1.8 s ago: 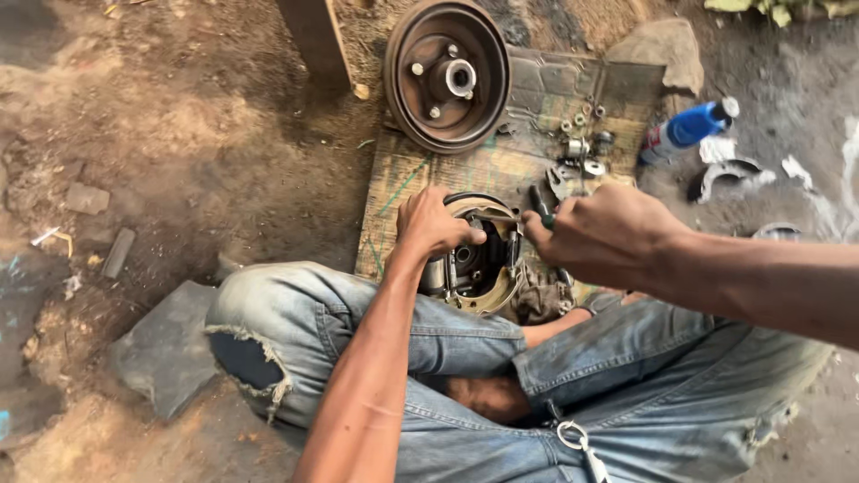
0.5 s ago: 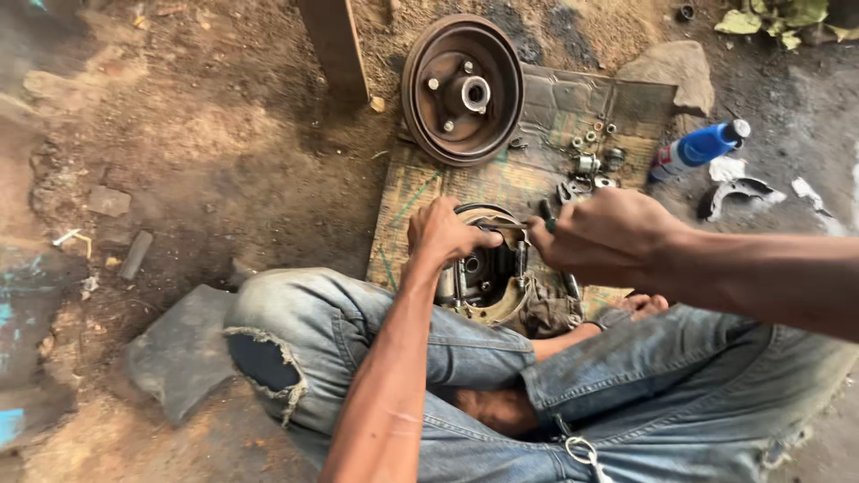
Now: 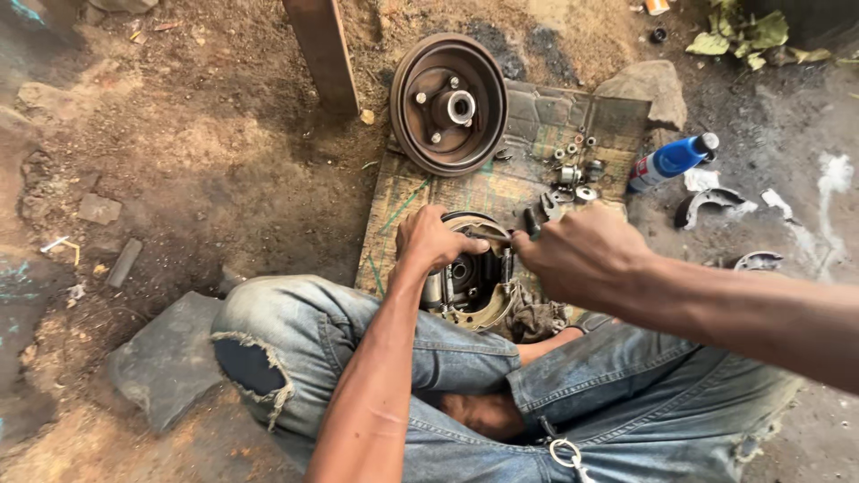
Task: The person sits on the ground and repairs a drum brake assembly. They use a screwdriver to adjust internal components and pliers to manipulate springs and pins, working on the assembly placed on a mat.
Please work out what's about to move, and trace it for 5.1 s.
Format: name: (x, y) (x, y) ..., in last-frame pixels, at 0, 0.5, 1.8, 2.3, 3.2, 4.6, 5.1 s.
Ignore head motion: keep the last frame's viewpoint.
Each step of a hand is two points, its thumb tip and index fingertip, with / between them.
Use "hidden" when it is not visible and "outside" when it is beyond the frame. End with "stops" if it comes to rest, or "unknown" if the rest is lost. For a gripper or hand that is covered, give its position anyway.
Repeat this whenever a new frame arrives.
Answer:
green-handled screwdriver: (517, 240) (521, 254) hidden (558, 285) stops
red-handled pliers: (550, 208) (550, 208) (550, 208) (593, 243) (562, 198) (549, 202) (545, 204)
left hand: (485, 249)/(454, 234) (486, 262)/(444, 219) (490, 257)/(446, 212) (498, 263)/(463, 208) (503, 261)/(461, 213) (476, 245)/(470, 225) (485, 244)/(473, 237)
right hand: (548, 246)/(534, 225) (547, 274)/(538, 260) (581, 248)/(579, 236) (558, 245)/(579, 241) (506, 256)/(513, 211) (498, 260)/(509, 221) (500, 259)/(512, 229)

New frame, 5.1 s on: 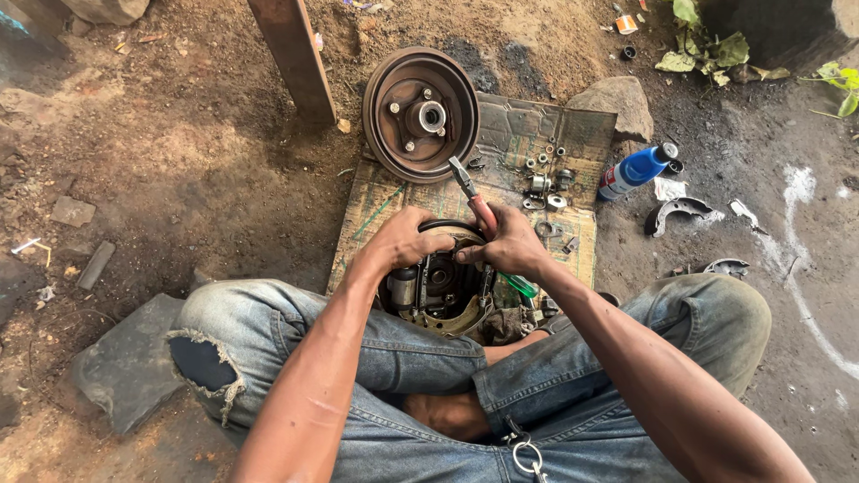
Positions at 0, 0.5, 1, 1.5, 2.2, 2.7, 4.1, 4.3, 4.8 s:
red-handled pliers: (475, 200) (468, 203) (469, 194) (455, 199) (453, 202) (452, 202) (494, 235) (526, 231) (526, 231)
left hand: (445, 245)/(438, 240) (445, 249)/(438, 241) (442, 244)/(437, 236) (438, 235)/(437, 235) (432, 231)/(435, 237) (431, 243)/(433, 230) (418, 241)/(429, 231) (416, 239)/(428, 226) (418, 235)/(427, 219)
right hand: (459, 260)/(472, 231) (460, 262)/(472, 228) (455, 254)/(461, 217) (450, 254)/(463, 229) (449, 254)/(459, 230) (449, 248)/(457, 230) (495, 254)/(499, 227) (483, 245)/(477, 231) (459, 245)/(456, 239)

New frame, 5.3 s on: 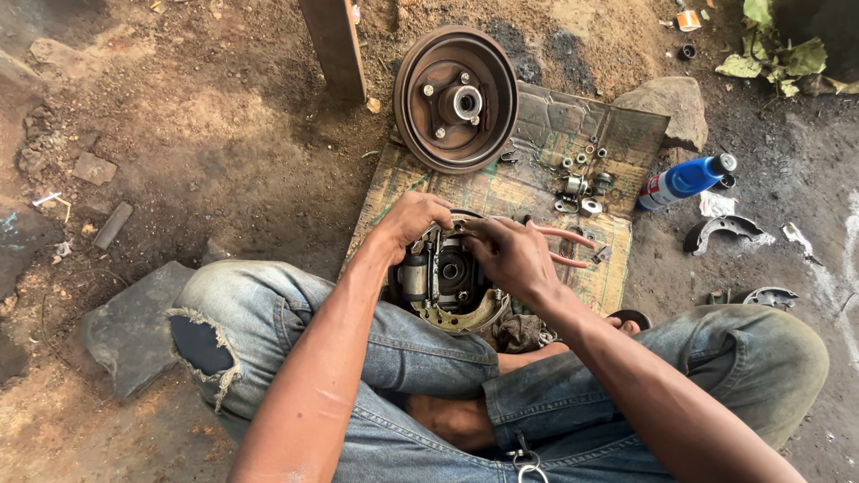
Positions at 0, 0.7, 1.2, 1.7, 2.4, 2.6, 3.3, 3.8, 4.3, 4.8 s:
right hand: (472, 244)/(472, 229) (471, 243)/(474, 230) (509, 261)/(503, 225) (489, 252)/(483, 238) (475, 233)/(467, 223) (477, 233)/(466, 226) (477, 238)/(471, 231) (482, 238)/(475, 229) (480, 239)/(474, 231) (555, 279)/(550, 257)

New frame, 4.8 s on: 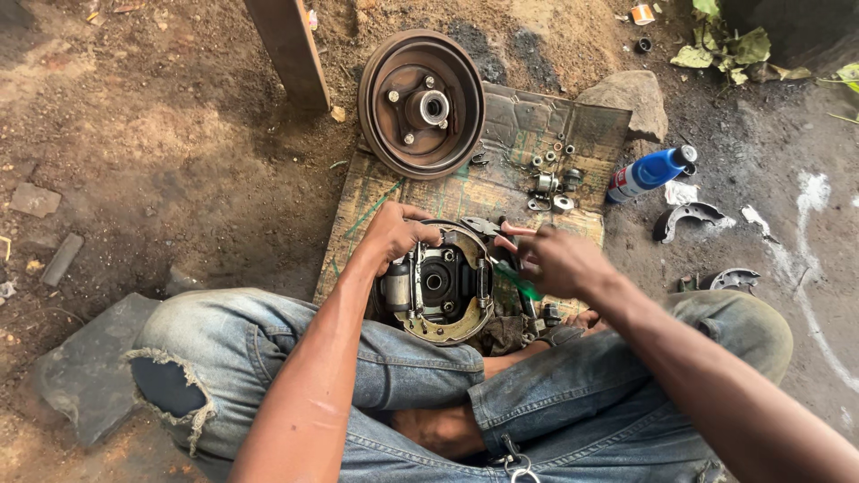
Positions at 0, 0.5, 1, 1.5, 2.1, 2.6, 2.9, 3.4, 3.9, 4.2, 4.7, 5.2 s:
green-handled screwdriver: (510, 275) (534, 260) (503, 269) (493, 272) (446, 252) (428, 248) (430, 247) (443, 253) (447, 246) (437, 239) (436, 252) (531, 228)
left hand: (434, 243)/(429, 222) (430, 247)/(424, 223) (429, 250)/(424, 227) (427, 254)/(421, 229) (431, 241)/(416, 233) (429, 241)/(417, 231) (429, 240)/(417, 230) (415, 238)/(410, 242) (417, 252)/(417, 227) (424, 251)/(422, 228) (419, 246)/(418, 227) (419, 244)/(419, 233)
right hand: (532, 280)/(527, 259) (560, 272)/(565, 266) (518, 282)/(513, 261) (513, 280)/(492, 254) (481, 263)/(488, 262) (480, 265)/(490, 276) (452, 257)/(470, 265) (462, 244)/(463, 265) (467, 247)/(489, 266) (475, 253)/(479, 258) (473, 267)/(462, 244) (540, 247)/(538, 223)

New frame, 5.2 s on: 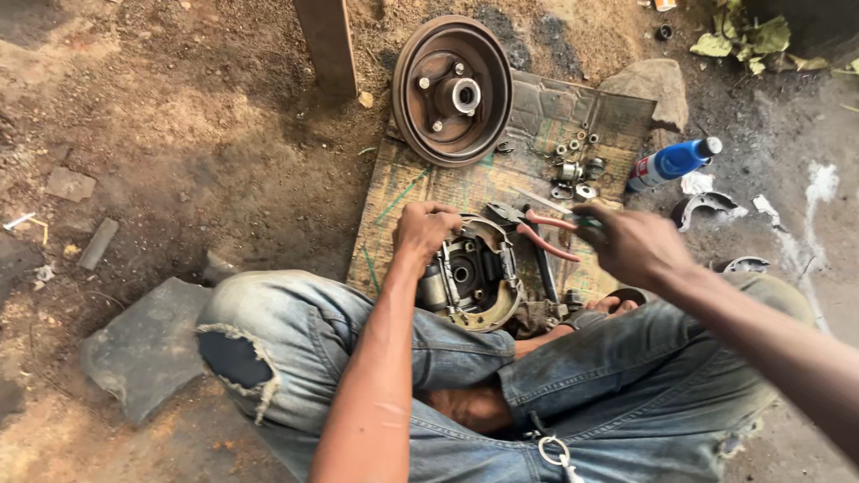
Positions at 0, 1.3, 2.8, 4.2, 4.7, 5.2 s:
green-handled screwdriver: (570, 213) (531, 282) stops
red-handled pliers: (528, 224) (510, 222) (476, 225) (536, 202) (596, 232) (596, 232)
left hand: (455, 227)/(453, 216) (483, 245)/(452, 213) (488, 243)/(454, 210) (487, 246)/(457, 214) (489, 250)/(459, 217) (465, 236)/(464, 215)
right hand: (576, 232)/(572, 209) (515, 239)/(511, 217) (503, 239)/(517, 217) (558, 220)/(556, 215) (493, 249)/(487, 227) (495, 243)/(487, 232)

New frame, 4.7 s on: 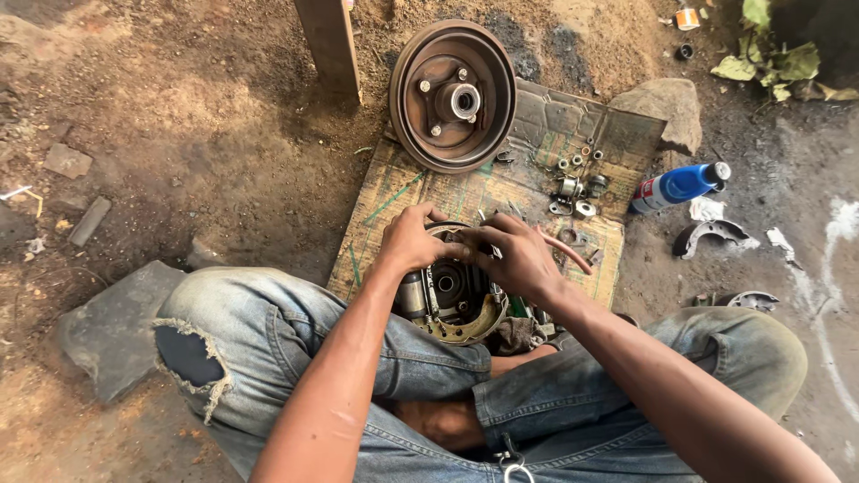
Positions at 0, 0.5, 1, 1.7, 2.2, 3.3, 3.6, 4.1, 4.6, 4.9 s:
green-handled screwdriver: (517, 303) (517, 303) (517, 303) (506, 271) (529, 262) (508, 252) (507, 249) (497, 246) (486, 232) (482, 226)
left hand: (466, 259)/(441, 223) (444, 243)/(446, 222) (445, 245)/(447, 219) (446, 245)/(442, 223) (443, 245)/(445, 225) (443, 251)/(439, 230) (445, 253)/(441, 231) (446, 252)/(441, 229) (462, 257)/(442, 221) (467, 253)/(447, 223)
right hand: (469, 259)/(465, 235) (471, 253)/(464, 240) (473, 256)/(470, 239) (524, 290)/(527, 271) (526, 293)/(528, 265) (528, 264)/(515, 244) (527, 260)/(517, 241) (516, 254)/(508, 243) (507, 238)/(496, 228) (512, 224)/(489, 215)

